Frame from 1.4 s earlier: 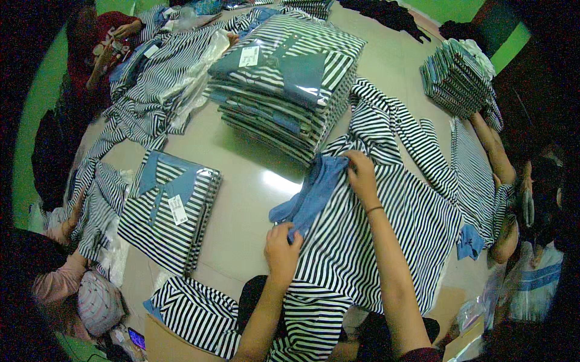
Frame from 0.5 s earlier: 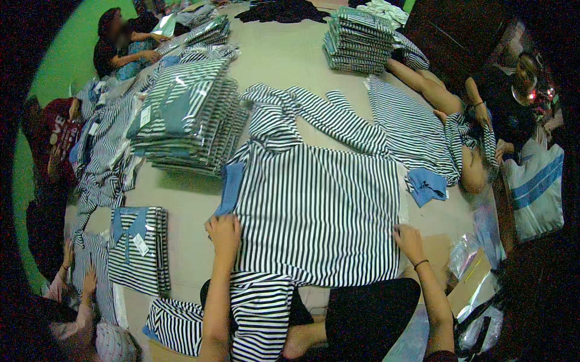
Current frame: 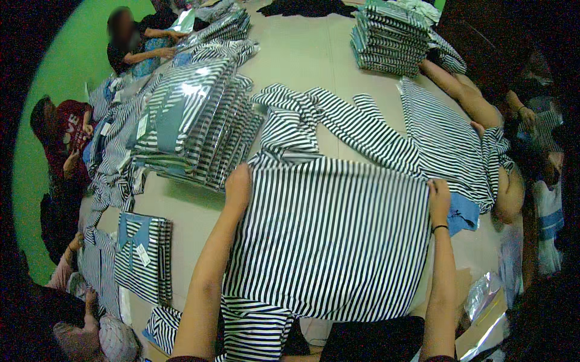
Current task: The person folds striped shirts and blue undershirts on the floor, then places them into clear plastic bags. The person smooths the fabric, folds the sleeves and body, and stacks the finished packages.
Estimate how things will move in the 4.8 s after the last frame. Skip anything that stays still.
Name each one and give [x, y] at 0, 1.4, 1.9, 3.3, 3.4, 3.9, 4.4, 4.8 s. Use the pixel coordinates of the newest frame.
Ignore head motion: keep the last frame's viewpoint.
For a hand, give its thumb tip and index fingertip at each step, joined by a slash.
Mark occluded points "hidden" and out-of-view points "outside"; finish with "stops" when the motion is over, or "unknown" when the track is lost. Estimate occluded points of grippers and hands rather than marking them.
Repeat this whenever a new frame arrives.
brown cardboard sheet: [459, 285] [459, 285] [459, 285] [459, 285] [459, 285] [459, 285] [459, 285] [446, 300]
left hand: [251, 171]/[247, 172] [228, 236]/[224, 237] [251, 256]/[241, 238] [283, 282]/[285, 261] [272, 292]/[274, 274] [270, 318]/[265, 300] [276, 315]/[272, 301] [276, 314]/[273, 299]
right hand: [427, 185]/[430, 184] [399, 303]/[399, 303] [387, 299]/[400, 274] [409, 289]/[415, 274] [421, 307]/[426, 297] [412, 320]/[421, 309] [414, 315]/[417, 309] [428, 318]/[429, 315]

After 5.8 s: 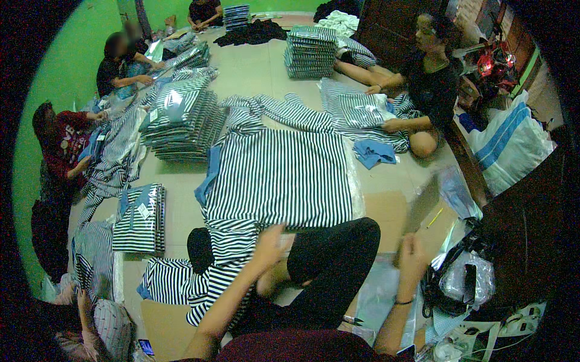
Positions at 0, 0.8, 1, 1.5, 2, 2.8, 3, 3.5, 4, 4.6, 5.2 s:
striped shirt with blue collar: [281, 178] [281, 178] [281, 178] [279, 184] [275, 181] [277, 183] [277, 183] [278, 181] [282, 190] stops
brown cardboard sheet: [422, 206] [299, 186] [265, 159] [255, 182] [254, 183] [255, 184] [255, 184] [256, 185] [278, 179] [250, 167] [250, 167]
left hand: [290, 241]/[283, 224] [265, 193]/[262, 184] [221, 185]/[223, 181] [213, 206]/[207, 205] [212, 191]/[198, 186] [234, 201]/[236, 173] [234, 201]/[236, 173] [234, 198]/[235, 174] [229, 186]/[231, 176] [221, 190]/[226, 179] [223, 189]/[222, 180]
right hand: [407, 242]/[408, 241] [311, 240]/[289, 223] [279, 202]/[259, 185] [260, 216]/[245, 204] [235, 198]/[235, 176] [248, 281]/[236, 278] [237, 278]/[226, 272] [241, 268]/[235, 265] [284, 193]/[288, 186] [372, 206]/[370, 201] [321, 181]/[327, 183]

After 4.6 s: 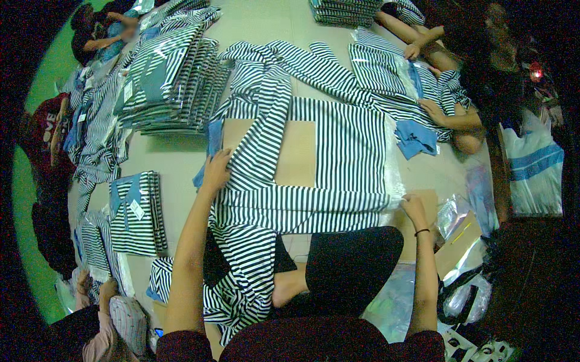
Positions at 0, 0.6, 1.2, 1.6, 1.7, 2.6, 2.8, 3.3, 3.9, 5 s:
striped shirt with blue collar: [304, 167] [287, 146] [264, 138] [312, 152] [320, 153] [322, 149] [313, 152] [304, 152] [261, 120] [303, 125]
brown cardboard sheet: [292, 154] [292, 154] [292, 154] [292, 154] [292, 154] [292, 154] [292, 154] [292, 154] [267, 139] [306, 147]
left hand: [226, 170]/[231, 155] [228, 172]/[227, 160] [230, 179]/[226, 176] [230, 178]/[231, 172] [230, 178]/[231, 172] [229, 184]/[233, 175] [230, 187]/[233, 177] [229, 183]/[229, 179] [273, 158]/[266, 137] [228, 158]/[236, 150]
right hand: [403, 206]/[401, 199] [350, 168]/[357, 169] [352, 124]/[349, 114] [380, 187]/[380, 188] [365, 185]/[370, 186] [368, 182]/[374, 167] [357, 191]/[353, 182] [363, 191]/[361, 190] [256, 92]/[262, 86] [374, 126]/[370, 123]

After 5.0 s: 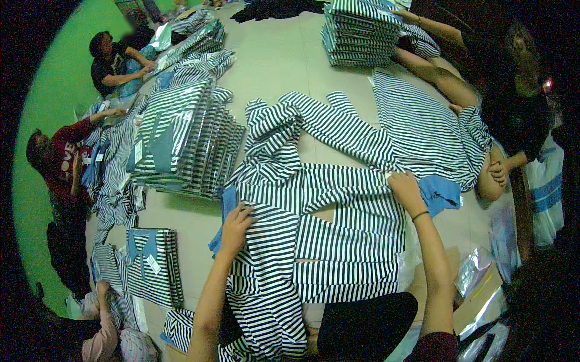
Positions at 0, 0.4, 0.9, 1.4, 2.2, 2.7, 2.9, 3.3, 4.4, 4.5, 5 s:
striped shirt with blue collar: [313, 231] [319, 238] [318, 241] [319, 242] [309, 256] [315, 277] [316, 280] [316, 291] [299, 263] [298, 252] [310, 234]
left hand: [245, 224]/[252, 217] [244, 224]/[251, 216] [297, 227]/[298, 208] [290, 232]/[286, 212] [296, 350]/[300, 342] [287, 354]/[288, 349] [284, 355]/[285, 351] [280, 359]/[289, 355] [275, 303]/[275, 292] [270, 265]/[272, 261] [266, 185]/[259, 180]
right hand: [395, 187]/[392, 184] [408, 218]/[405, 208] [358, 225]/[358, 224] [408, 272]/[411, 271] outside/[332, 360] [290, 356]/[292, 345] [292, 354]/[291, 345] [307, 351]/[303, 346] [299, 296]/[300, 287] [293, 251]/[299, 243] [286, 182]/[292, 161]

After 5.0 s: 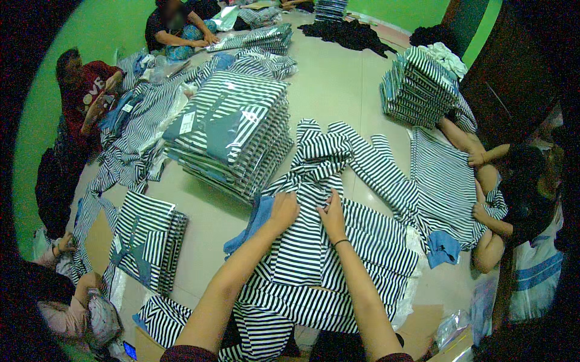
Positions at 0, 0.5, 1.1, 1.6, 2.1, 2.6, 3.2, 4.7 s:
striped shirt with blue collar: [326, 262] [319, 263] [320, 267] [323, 266] [319, 269] [290, 254] [286, 256] [327, 272]
left hand: [298, 204]/[293, 197] [288, 259]/[277, 248] [275, 274]/[273, 264] [372, 318]/[374, 315] [349, 317]/[351, 307] [270, 286]/[266, 280] [262, 259]/[259, 250] [326, 299]/[328, 292]
right hand: [319, 208]/[331, 190] [299, 214]/[304, 209] [308, 263]/[309, 243] [403, 252]/[409, 246] [390, 222]/[389, 221] [301, 212]/[307, 205] [298, 305]/[288, 305] [337, 293]/[328, 291]

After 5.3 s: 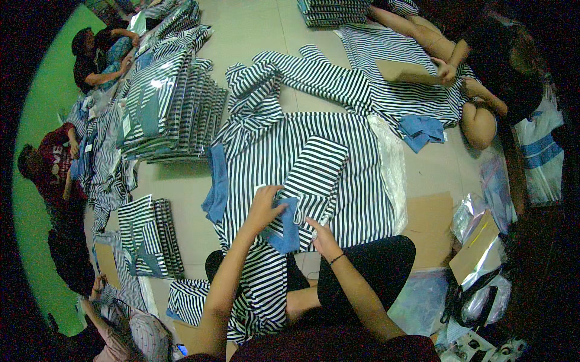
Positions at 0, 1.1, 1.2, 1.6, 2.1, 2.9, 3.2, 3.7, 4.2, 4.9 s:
striped shirt with blue collar: [306, 195] [307, 194] [308, 194] [314, 215] [320, 282] [407, 262] [377, 262] [372, 268] [370, 268] [361, 264]
left hand: [283, 202]/[281, 189] [303, 217]/[277, 188] [305, 222]/[278, 191] [295, 217]/[269, 198] [306, 264]/[286, 225] [328, 312]/[339, 303] [336, 299]/[334, 277] [346, 324]/[335, 288] [347, 327]/[335, 275] [345, 320]/[332, 264]
right hand: [307, 220]/[307, 211] [308, 219]/[310, 210] [311, 217]/[309, 211] [324, 242]/[317, 236] [335, 309]/[329, 285] [405, 282]/[398, 264] [385, 289]/[378, 269] [369, 298]/[373, 269] [367, 309]/[374, 274] [363, 301]/[373, 262]

